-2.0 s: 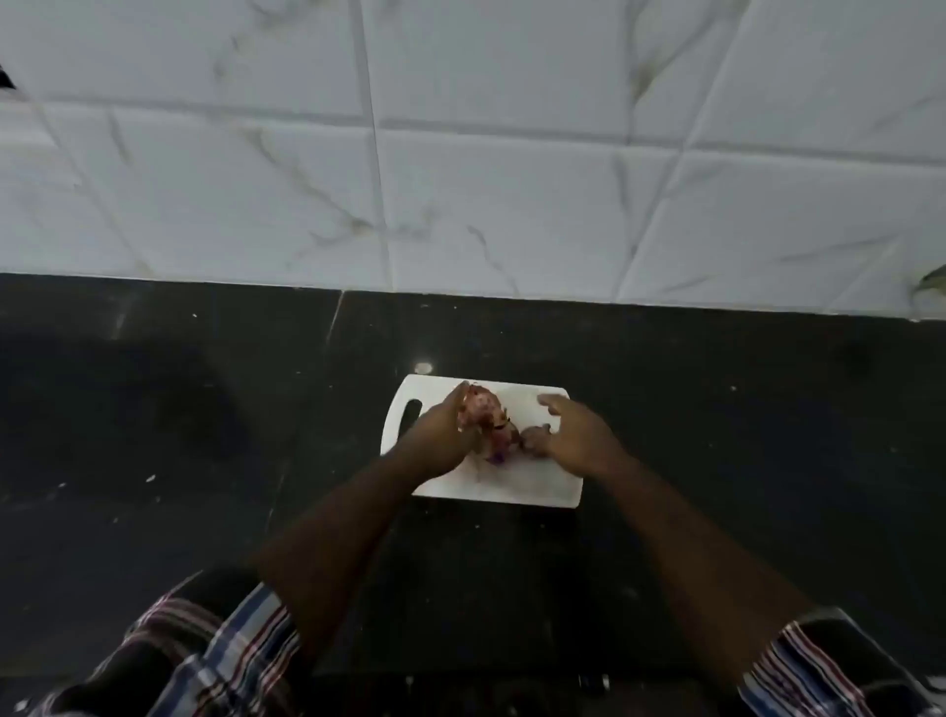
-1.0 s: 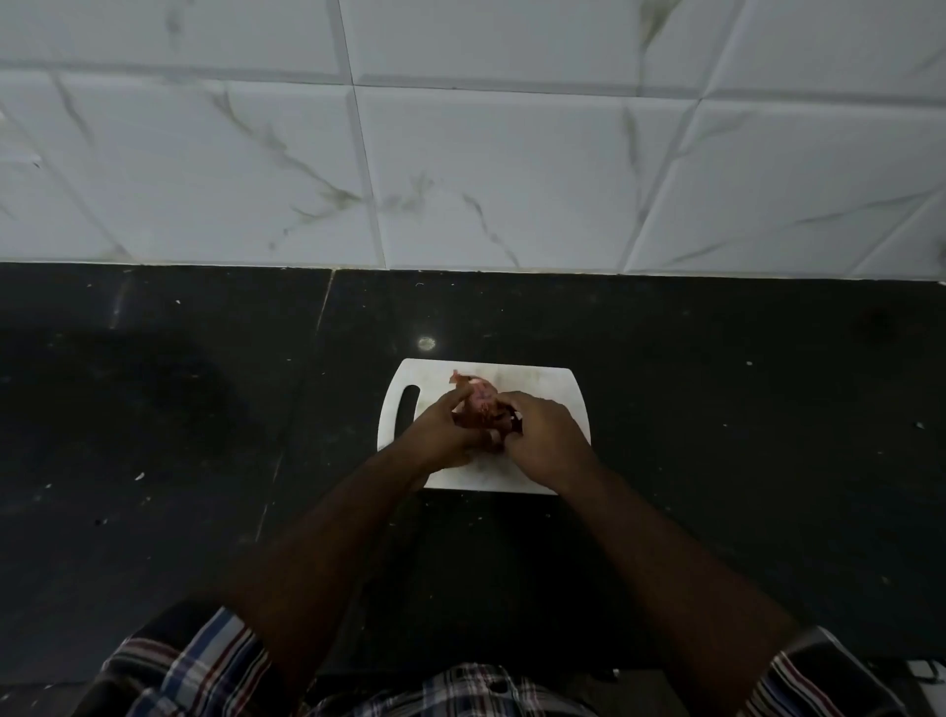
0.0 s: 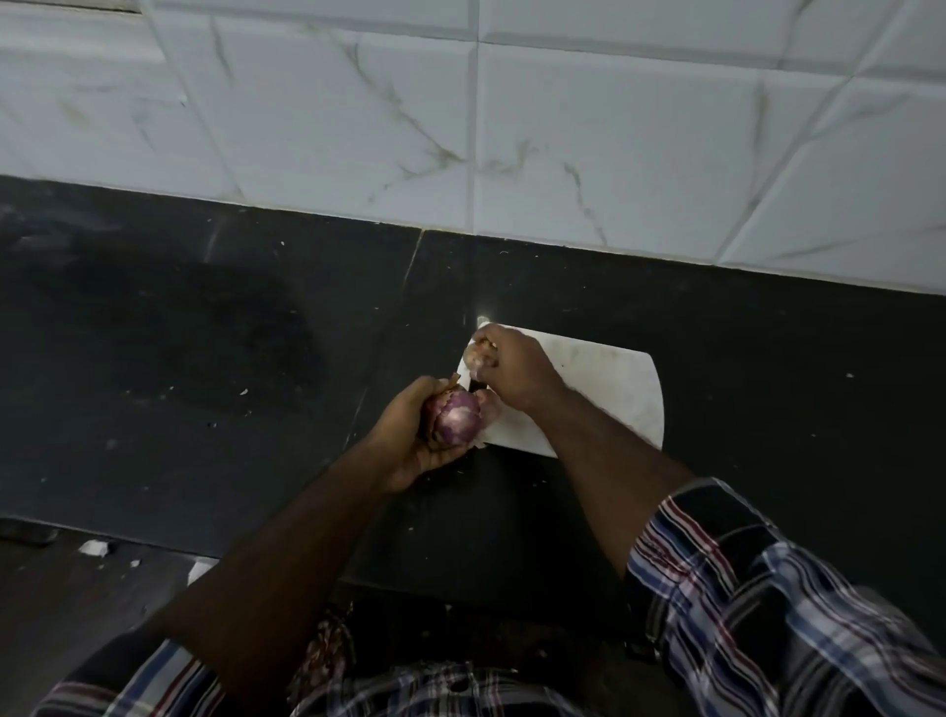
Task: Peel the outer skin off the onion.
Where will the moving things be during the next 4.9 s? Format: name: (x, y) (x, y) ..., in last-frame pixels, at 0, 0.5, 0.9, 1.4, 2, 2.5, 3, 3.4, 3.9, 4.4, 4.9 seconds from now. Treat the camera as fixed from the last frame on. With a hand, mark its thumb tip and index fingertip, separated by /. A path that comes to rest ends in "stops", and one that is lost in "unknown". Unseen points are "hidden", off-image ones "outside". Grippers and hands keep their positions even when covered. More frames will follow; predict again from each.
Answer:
purple onion with a thin stem: (458, 418) (469, 414) (470, 411) (515, 421) (565, 413) (611, 416) (596, 425) (566, 436) (569, 451) (539, 458) (552, 457)
red onion with loose orange skin: (435, 415) (445, 410) (467, 422) (492, 437) (532, 426) (530, 414) stops
large reddish piece of onion skin: (488, 407) (491, 452) (597, 452) (637, 536) stops
left hand: (449, 385)/(466, 396) (459, 389)/(487, 394) (471, 381)/(488, 397) (502, 402)/(516, 415) (546, 396)/(546, 399) (534, 402)/(533, 383) (520, 400)/(501, 364) (554, 438)/(572, 425) (563, 451)/(576, 454) (533, 445)/(548, 450) (540, 454)/(552, 429)
right hand: (477, 369)/(475, 350) (512, 378)/(496, 380) (579, 427)/(574, 411) (604, 430)/(601, 407) (541, 423)/(546, 391) (596, 440)/(598, 384) (594, 443)/(604, 406) (582, 444)/(582, 414) (597, 465)/(595, 454) (578, 488)/(571, 474) (568, 447)/(566, 439)

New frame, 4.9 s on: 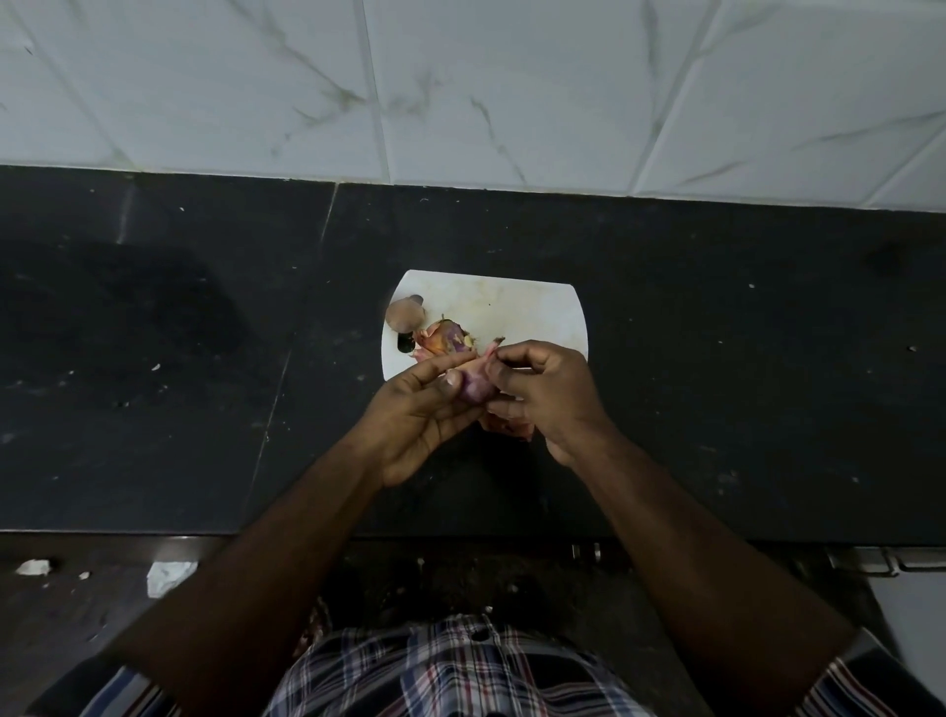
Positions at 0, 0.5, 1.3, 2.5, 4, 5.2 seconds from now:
purple onion with a thin stem: (475, 381) (490, 377) (481, 379) (478, 358) (475, 361) (478, 371)
left hand: (461, 379)/(475, 357) (488, 377)/(498, 362) (483, 385)/(485, 357) (490, 370)/(491, 342) (469, 362)/(491, 338) (470, 357)/(492, 350)
right hand: (487, 369)/(486, 362) (509, 350)/(503, 344) (512, 371)/(511, 348) (488, 383)/(500, 356) (503, 344)/(493, 328) (502, 361)/(485, 338)

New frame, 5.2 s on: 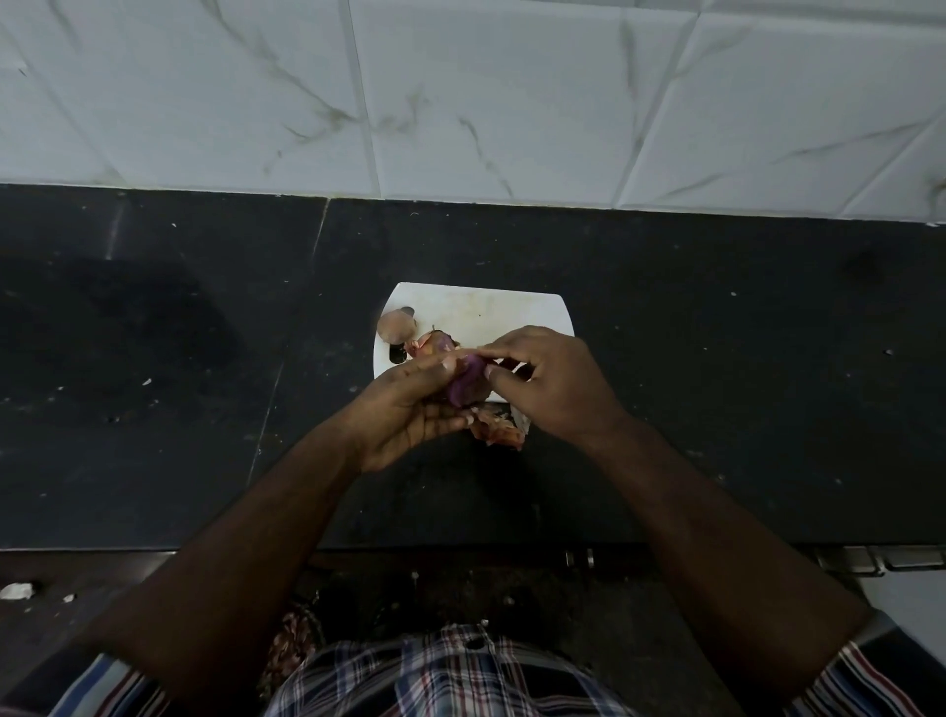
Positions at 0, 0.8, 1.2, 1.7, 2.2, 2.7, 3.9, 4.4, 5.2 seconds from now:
purple onion with a thin stem: (469, 380) (465, 372) (466, 370) (471, 380) (463, 380) (468, 383) (448, 367) (445, 369) (458, 365)
left hand: (460, 366)/(482, 359) (472, 394)/(485, 369) (472, 393)/(484, 370) (468, 409)/(490, 364) (463, 415)/(479, 359) (471, 421)/(482, 362) (463, 368)/(456, 339) (455, 375)/(453, 346) (466, 399)/(462, 333)
right hand: (492, 369)/(475, 347) (496, 359)/(482, 342) (499, 361)/(489, 339) (503, 361)/(497, 343) (506, 384)/(502, 381) (492, 393)/(482, 372) (494, 375)/(488, 368) (526, 406)/(508, 393) (473, 379)/(475, 351)

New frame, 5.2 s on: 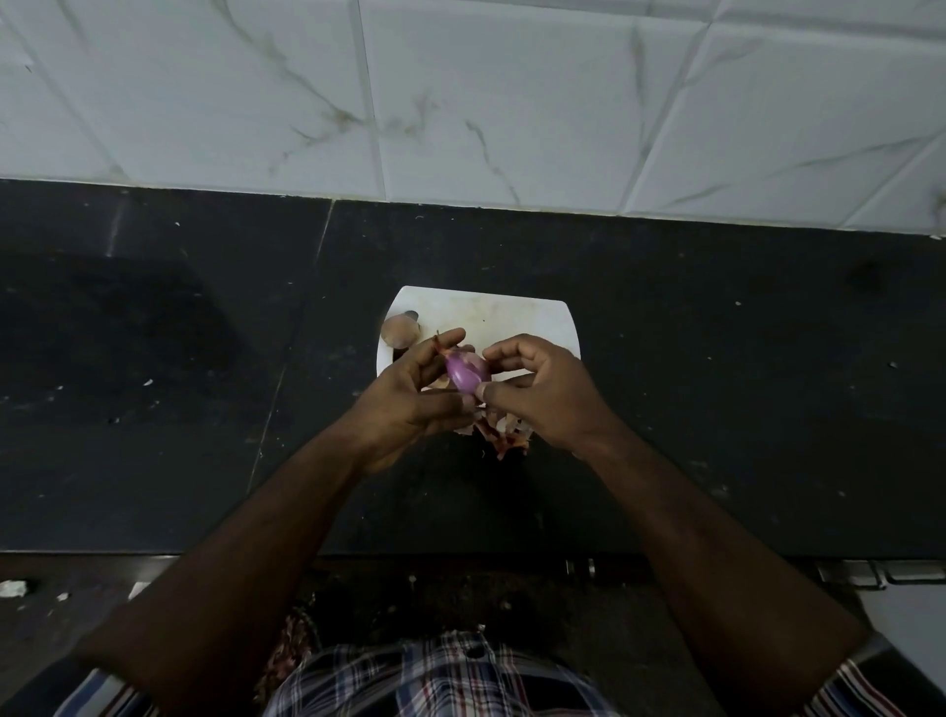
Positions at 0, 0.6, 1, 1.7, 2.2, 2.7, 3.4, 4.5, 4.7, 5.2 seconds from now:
left hand: (471, 407)/(468, 340) (478, 411)/(480, 355) (472, 414)/(473, 355) (465, 403)/(468, 351) (458, 414)/(480, 354) (471, 414)/(492, 361) (475, 409)/(493, 361) (472, 414)/(490, 367) (470, 412)/(484, 369) (469, 405)/(480, 352)
right hand: (479, 387)/(481, 359) (477, 374)/(481, 361) (498, 363)/(481, 357) (511, 387)/(502, 378) (470, 386)/(466, 345) (474, 383)/(466, 353) (481, 373)/(471, 350) (499, 364)/(479, 345) (484, 376)/(473, 345) (489, 368)/(480, 351)

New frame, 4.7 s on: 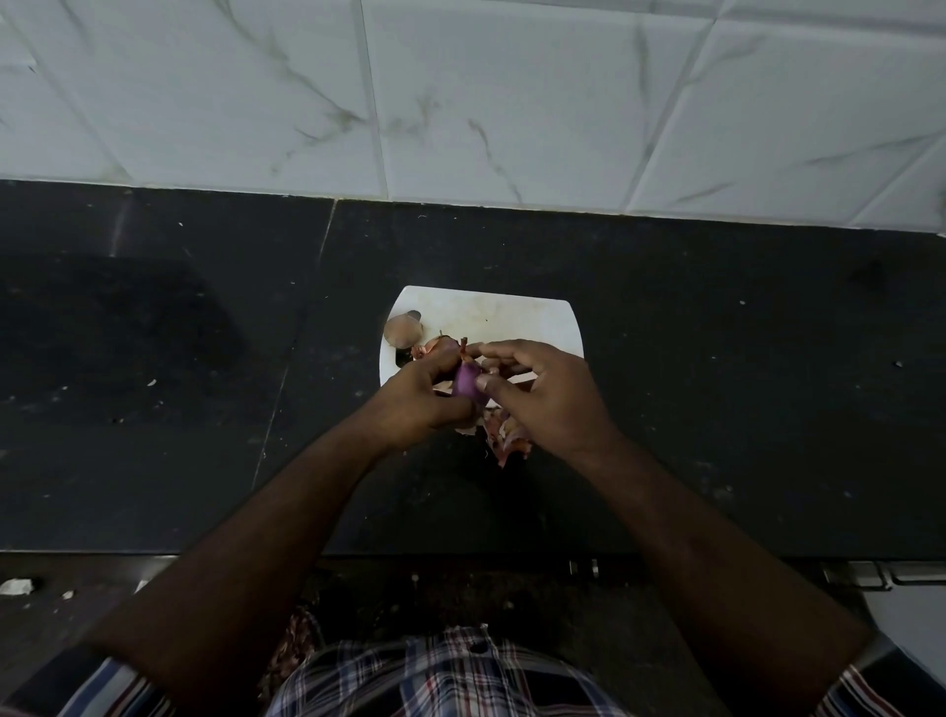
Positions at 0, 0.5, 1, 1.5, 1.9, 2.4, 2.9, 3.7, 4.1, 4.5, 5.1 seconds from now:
left hand: (474, 412)/(488, 369) (472, 406)/(483, 352) (465, 402)/(479, 352) (463, 397)/(477, 363) (476, 409)/(488, 365) (479, 405)/(483, 366) (481, 398)/(483, 363) stops
right hand: (488, 376)/(476, 346) (492, 369)/(483, 352) (517, 383)/(505, 365) (528, 392)/(512, 380) (468, 372)/(473, 361) (498, 358)/(489, 359) (509, 355)/(497, 359) (502, 353)/(493, 358) (510, 358)/(504, 364) (501, 361)/(494, 363) (504, 358)/(494, 361)

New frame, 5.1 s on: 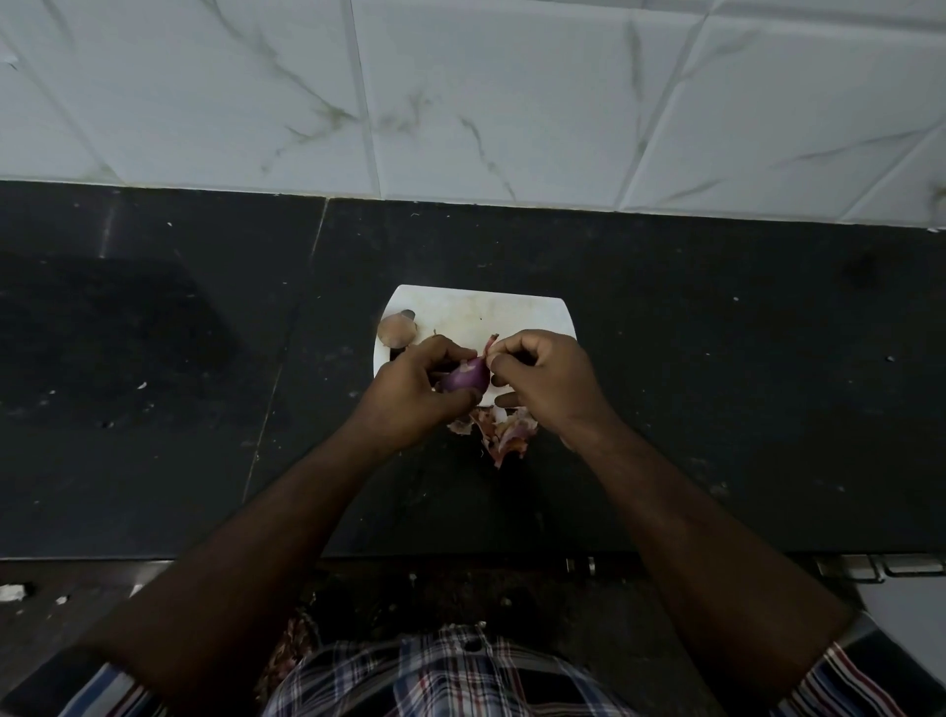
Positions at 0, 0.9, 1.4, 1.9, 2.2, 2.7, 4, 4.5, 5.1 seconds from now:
left hand: (474, 395)/(475, 358) (474, 384)/(476, 349) (485, 389)/(486, 350) (486, 386)/(486, 350) (490, 386)/(489, 349) (471, 379)/(470, 356) (479, 391)/(479, 357) (465, 358)/(478, 353) (456, 347)/(475, 349)
right hand: (498, 358)/(489, 360) (516, 341)/(505, 350) (498, 354)/(499, 360) (507, 346)/(504, 333) (510, 347)/(506, 327) (498, 351)/(491, 336) (506, 353)/(495, 335) (480, 381)/(483, 339) (485, 364)/(482, 335)

